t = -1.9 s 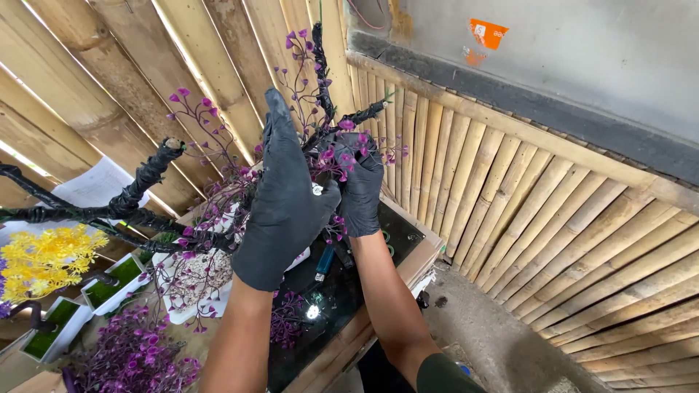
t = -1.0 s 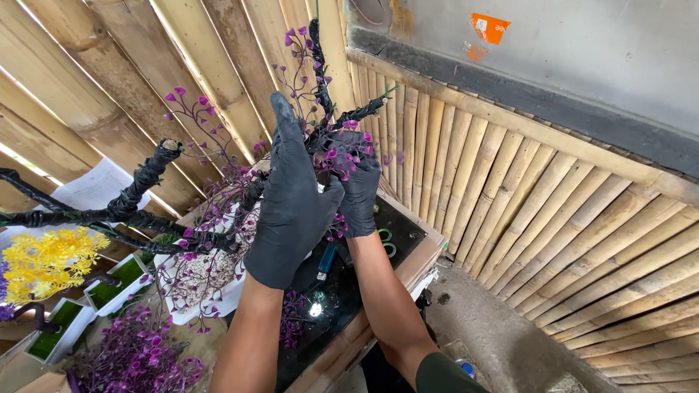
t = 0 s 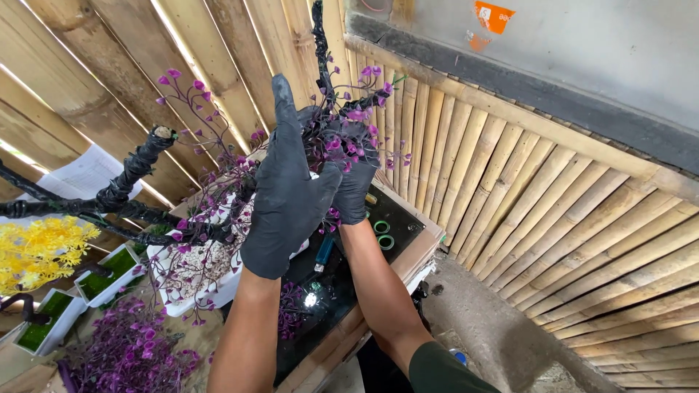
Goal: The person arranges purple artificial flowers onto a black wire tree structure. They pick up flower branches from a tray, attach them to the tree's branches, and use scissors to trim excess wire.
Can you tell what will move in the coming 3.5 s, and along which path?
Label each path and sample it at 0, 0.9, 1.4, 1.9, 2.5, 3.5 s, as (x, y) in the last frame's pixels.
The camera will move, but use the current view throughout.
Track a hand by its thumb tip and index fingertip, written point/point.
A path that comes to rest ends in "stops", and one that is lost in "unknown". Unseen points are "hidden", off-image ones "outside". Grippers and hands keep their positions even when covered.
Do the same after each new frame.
purple flower sprig: (358, 92) (322, 64) (293, 71) stops
left hand: (343, 158)/(281, 91) (341, 171)/(279, 93) (265, 257)/(240, 171) (248, 350)/(253, 357) (253, 355)/(256, 331) (274, 333)/(260, 286)
right hand: (367, 149)/(359, 134) (341, 153)/(351, 140) (353, 215)/(350, 204) (286, 322)/(273, 303) (296, 310)/(294, 296) (298, 308)/(291, 298)

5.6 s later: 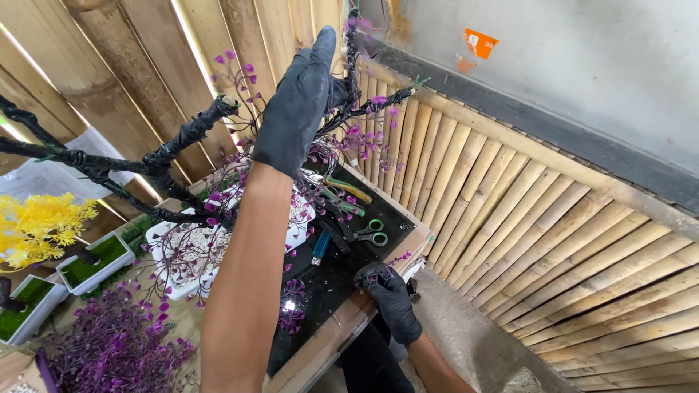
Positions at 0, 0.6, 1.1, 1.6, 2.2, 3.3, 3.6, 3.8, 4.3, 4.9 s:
purple flower sprig: (388, 267) (484, 159) (440, 97) (451, 74) (430, 44) (401, 28) (401, 27) (399, 25) (410, 39) (412, 60)
left hand: (315, 47)/(324, 32) (316, 50)/(309, 38) (310, 59)/(311, 40) (322, 59)/(316, 44) (344, 66)/(314, 36) (351, 98)/(316, 44) (350, 98)/(320, 45) (351, 98)/(321, 46) (352, 98)/(326, 51) (351, 98)/(334, 55)
right hand: (368, 281)/(360, 275) (419, 164)/(412, 165) (394, 121)/(387, 111) (404, 101)/(386, 94) (382, 69)/(373, 72) (365, 83)/(372, 77) (366, 81)/(372, 79) (364, 84)/(369, 82) (369, 85)/(371, 78) (375, 82)/(378, 76)

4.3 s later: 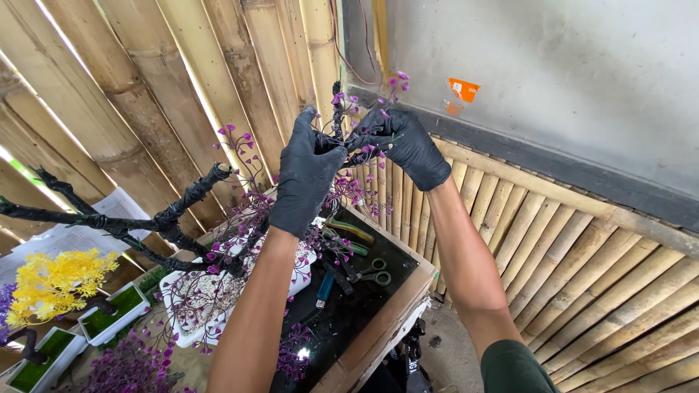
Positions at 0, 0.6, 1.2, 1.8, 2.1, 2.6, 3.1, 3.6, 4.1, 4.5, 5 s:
purple flower sprig: (387, 98) (391, 115) (384, 112) (377, 114) (383, 120) (388, 118) (391, 120) (393, 135) (395, 140) (393, 141) (394, 134)
left hand: (342, 150)/(317, 112) (341, 150)/(324, 115) (343, 151)/(328, 120) (347, 152)/(333, 126) (349, 150)/(334, 125) (344, 151)/(332, 126) (342, 149)/(330, 122) (342, 148)/(330, 128) (349, 146)/(335, 129) (349, 144)/(336, 126) (335, 152)/(310, 114)
right hand: (353, 140)/(354, 133) (359, 137)/(361, 131) (355, 141)/(355, 138) (352, 146)/(357, 147) (355, 145)/(359, 146) (357, 141)/(357, 128) (353, 134)/(353, 122) (371, 127)/(358, 125) (365, 128)/(356, 128) (361, 130)/(355, 130) (360, 139)/(358, 131)

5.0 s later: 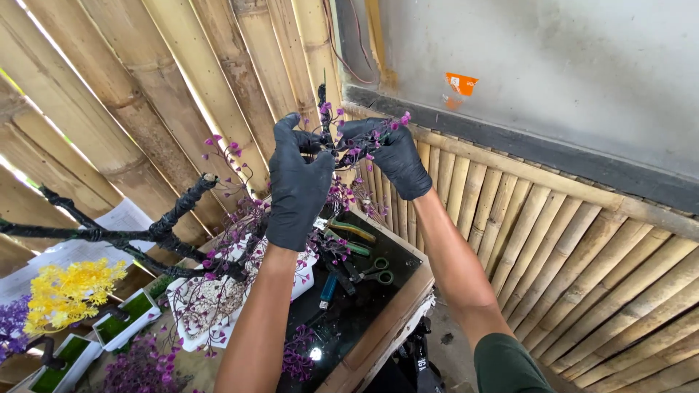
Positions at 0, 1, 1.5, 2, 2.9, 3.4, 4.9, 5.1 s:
purple flower sprig: (382, 132) (368, 118) (372, 134) (361, 126) (363, 99) (380, 117) (356, 113) (358, 113)
left hand: (325, 153)/(298, 117) (307, 151)/(277, 114) (328, 155)/(282, 111) (332, 148)/(297, 111) (332, 149)/(304, 114) (329, 149)/(302, 116) (335, 149)/(317, 111) (335, 150)/(320, 114)
right hand: (348, 139)/(345, 131) (379, 114)/(372, 98) (345, 150)/(346, 132) (338, 143)/(337, 131) (340, 136)/(342, 130) (336, 144)/(340, 134) (339, 139)/(339, 135) (341, 140)/(341, 137)

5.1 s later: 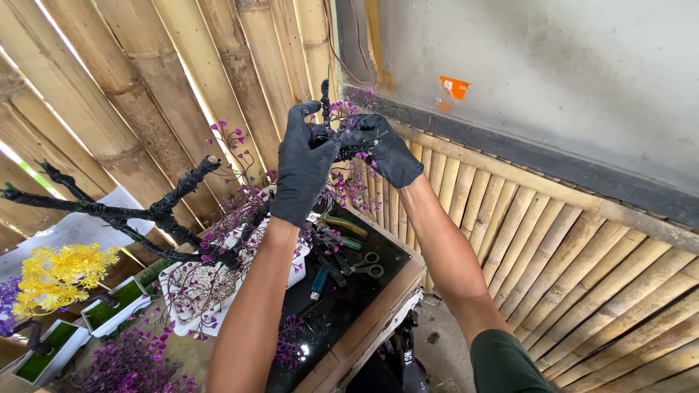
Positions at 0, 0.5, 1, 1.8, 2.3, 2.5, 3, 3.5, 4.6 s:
purple flower sprig: (358, 107) (373, 92) (380, 106) stops
purple flower sprig: hidden hidden hidden (265, 348) (265, 348) (270, 346) (248, 334) (185, 386) outside
left hand: (335, 143)/(322, 107) (337, 141)/(319, 107) (328, 153)/(282, 97) (216, 373)/(217, 381) (247, 361)/(251, 357) (256, 359)/(255, 354) (226, 356)/(221, 360) outside outside
right hand: (341, 134)/(341, 131) (361, 133)/(356, 128) (403, 155)/(392, 147) (287, 346)/(277, 327) (281, 334)/(284, 327) (282, 335)/(284, 325) (287, 333)/(283, 308) (286, 331)/(284, 313) (308, 314)/(298, 307)

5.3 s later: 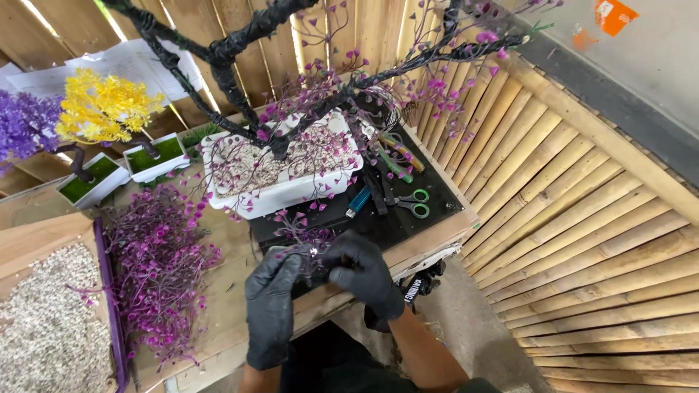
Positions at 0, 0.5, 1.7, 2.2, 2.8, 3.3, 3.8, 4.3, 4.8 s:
purple flower sprig: (295, 233) (360, 218) (565, 152) outside outside outside outside outside outside
left hand: (299, 258)/(304, 244) (357, 256)/(355, 245) (402, 131)/(405, 73) outside outside outside (447, 7)/(444, 0) (450, 6)/(444, 4) (449, 9)/(445, 8)
right hand: (331, 268)/(326, 256) (352, 256)/(350, 256) (503, 167)/(502, 166) (502, 2)/(507, 3) outside outside outside outside outside

